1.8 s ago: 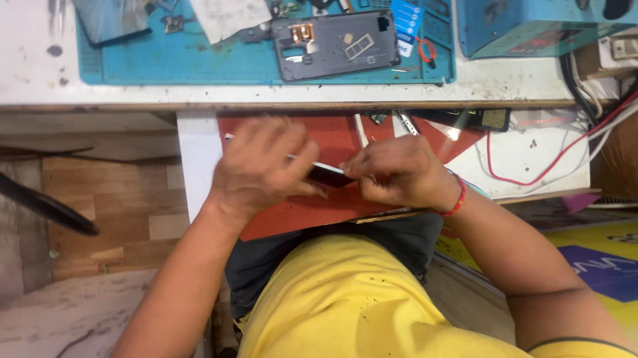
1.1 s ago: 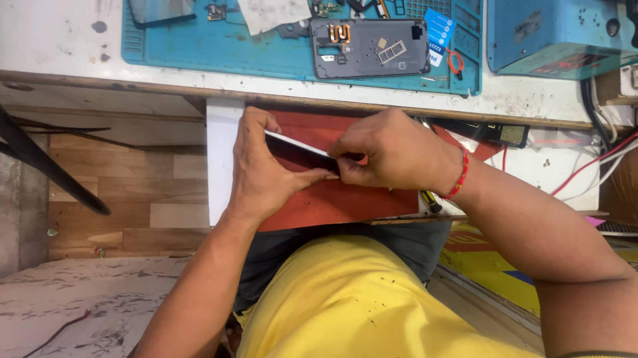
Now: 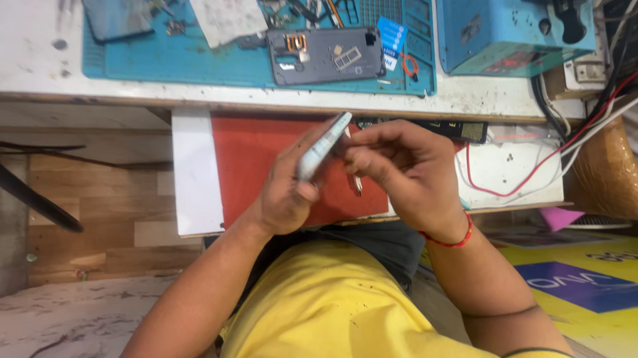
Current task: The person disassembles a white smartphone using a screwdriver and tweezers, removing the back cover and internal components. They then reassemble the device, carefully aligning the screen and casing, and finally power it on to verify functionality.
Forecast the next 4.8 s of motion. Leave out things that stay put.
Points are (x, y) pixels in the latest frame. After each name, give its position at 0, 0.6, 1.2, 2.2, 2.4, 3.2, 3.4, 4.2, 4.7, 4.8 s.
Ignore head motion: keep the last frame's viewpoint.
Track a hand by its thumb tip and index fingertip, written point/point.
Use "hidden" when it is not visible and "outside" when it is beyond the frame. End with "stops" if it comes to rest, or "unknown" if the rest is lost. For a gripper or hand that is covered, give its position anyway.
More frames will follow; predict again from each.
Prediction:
smartphone body with black screen and battery: (323, 148) (321, 174) (350, 174) (342, 176) (321, 167) (336, 158) (336, 157) (318, 162) (326, 156) (325, 155)
white phone inner frame: (325, 146) (321, 174) (362, 183) (342, 178) (321, 168) (336, 159) (336, 157) (319, 161) (326, 156) (325, 155)
left hand: (308, 198)/(341, 127) (265, 131)/(349, 137) (355, 207)/(372, 137) (349, 188)/(336, 161) (339, 173)/(321, 159) (356, 169)/(327, 139) (362, 160)/(328, 136) (348, 162)/(311, 143) (351, 173)/(317, 141) (350, 179)/(314, 144)
right hand: (363, 157)/(357, 140) (348, 164)/(366, 127) (366, 184)/(384, 170) (358, 173)/(374, 160) (343, 167)/(357, 156) (333, 169)/(357, 159) (336, 167)/(355, 158) (325, 175)/(339, 169) (334, 173)/(359, 148) (338, 168)/(363, 146)

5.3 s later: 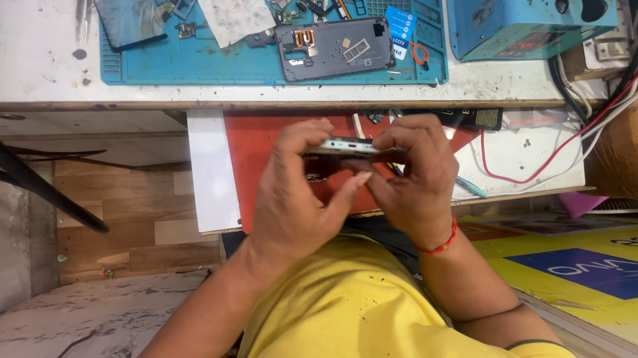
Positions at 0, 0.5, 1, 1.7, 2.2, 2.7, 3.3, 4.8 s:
smartphone body with black screen and battery: (347, 147) (368, 146) (325, 169) (331, 172) (341, 183) (340, 184) (349, 156) (341, 162)
white phone inner frame: (347, 146) (370, 148) (328, 170) (340, 172) (350, 201) (349, 208) (366, 147) (352, 164)
left hand: (360, 176)/(319, 134) (334, 158)/(364, 131) (339, 121)/(357, 124) (344, 128)/(350, 132) (354, 144)/(356, 142) (357, 141)/(354, 142) (360, 135)/(350, 139) (357, 228)/(348, 123)
right hand: (354, 160)/(383, 138) (368, 154)/(397, 120) (353, 138)/(359, 111) (350, 173)/(354, 147) (344, 220)/(354, 199) (347, 224)/(351, 202) (349, 230)/(341, 218) (335, 199)/(382, 130)

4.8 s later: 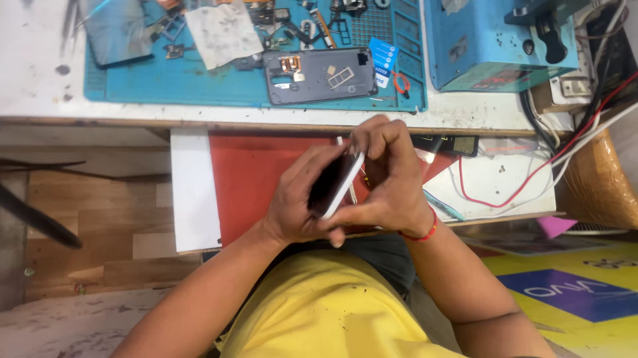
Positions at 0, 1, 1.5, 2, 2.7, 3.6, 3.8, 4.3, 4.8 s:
smartphone body with black screen and battery: (334, 183) (345, 194) (342, 179) (335, 185) (334, 184) (350, 179) (348, 179) (349, 175) (358, 153)
white phone inner frame: (344, 185) (353, 201) (344, 177) (335, 185) (334, 184) (352, 183) (349, 183) (352, 181) (368, 158)
left hand: (348, 247)/(341, 145) (351, 262)/(358, 164) (311, 202)/(360, 161) (281, 146)/(360, 158) (289, 158)/(355, 162) (319, 203)/(360, 168) (317, 204)/(360, 168) (337, 194)/(367, 166) (349, 163)/(352, 149)
right hand: (327, 218)/(374, 154) (358, 210)/(389, 171) (365, 169)/(378, 146) (357, 155)/(367, 143) (354, 159)/(367, 146) (375, 175)/(381, 159) (375, 178)/(378, 167) (364, 190)/(373, 170) (371, 166)/(386, 152)

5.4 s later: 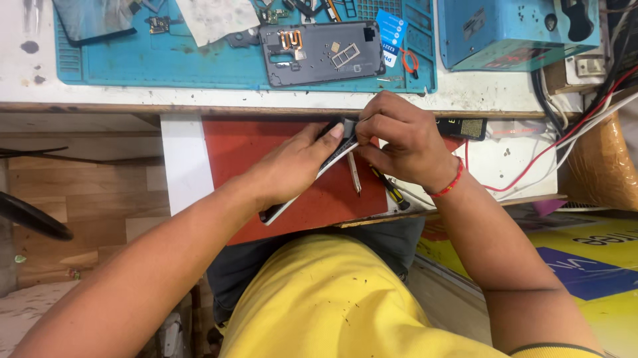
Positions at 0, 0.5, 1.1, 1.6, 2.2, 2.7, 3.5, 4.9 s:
smartphone body with black screen and battery: (311, 171) (300, 168) (285, 151) (287, 158) (286, 159) (286, 156) (287, 134) (301, 152)
white phone inner frame: (315, 176) (302, 168) (290, 151) (326, 133) (334, 134) (337, 127) (379, 68) (389, 51)
left hand: (337, 129)/(332, 126) (307, 123)/(328, 131) (239, 130)/(290, 95) (235, 125)/(313, 104) (239, 127)/(292, 111) (239, 121)/(293, 100) (230, 99)/(296, 75) (250, 113)/(314, 93)
right hand: (356, 147)/(362, 136) (345, 162)/(372, 119) (315, 219)/(318, 167) (370, 183)/(349, 159) (374, 178)/(348, 162) (370, 168)/(352, 156) (415, 108)/(396, 91) (411, 114)/(429, 75)

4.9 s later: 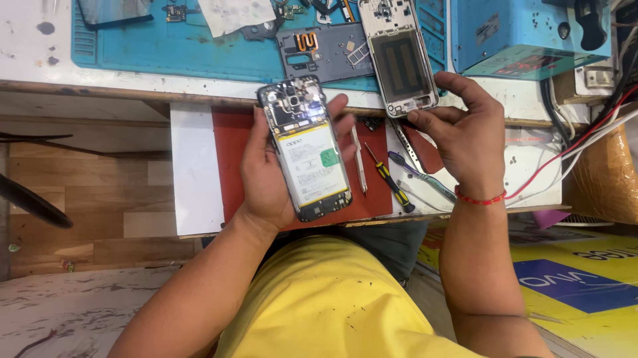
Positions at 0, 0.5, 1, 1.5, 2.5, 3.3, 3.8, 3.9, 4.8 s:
smartphone body with black screen and battery: (304, 149) (331, 174) (337, 185) (329, 167) (337, 155) (350, 163) stops
left hand: (254, 107)/(320, 90) (297, 130)/(358, 137) (310, 141)/(364, 155) (287, 131)/(343, 127) (324, 133)/(324, 100) (367, 186)/(332, 108) (365, 186)/(323, 109) (366, 187)/(322, 108) (371, 195)/(323, 110)
right hand: (414, 116)/(434, 78) (360, 169)/(363, 160) (362, 173)/(367, 163) (364, 183)/(389, 179) (358, 227)/(355, 182) (386, 164)/(376, 163) (377, 160)/(372, 161) (376, 160)/(371, 163) (382, 165)/(378, 167)

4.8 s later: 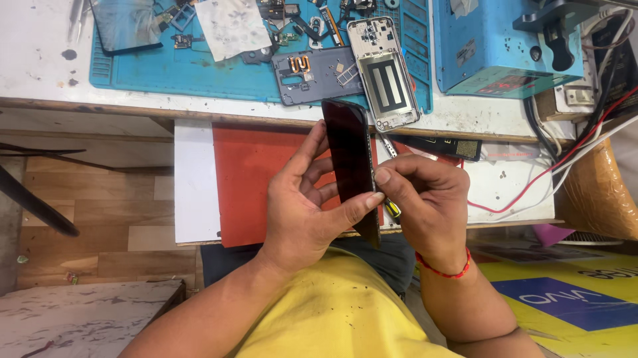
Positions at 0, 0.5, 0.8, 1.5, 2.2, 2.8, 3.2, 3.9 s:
smartphone body with black screen and battery: (352, 170) (355, 168) (355, 169) (352, 172) (320, 174) (342, 186) (319, 174) (324, 184)
left hand: (372, 201)/(327, 122) (374, 202)/(328, 120) (375, 201)/(330, 119) (372, 201)/(330, 121) (306, 186)/(347, 137) (346, 204)/(357, 185) (321, 189)/(332, 139) (321, 187)/(326, 127)
right hand: (383, 173)/(379, 176) (386, 175)/(382, 173) (386, 175)/(382, 173) (382, 177)/(379, 174) (320, 236)/(337, 193) (361, 176)/(364, 156) (343, 202)/(331, 180) (338, 193)/(322, 198)

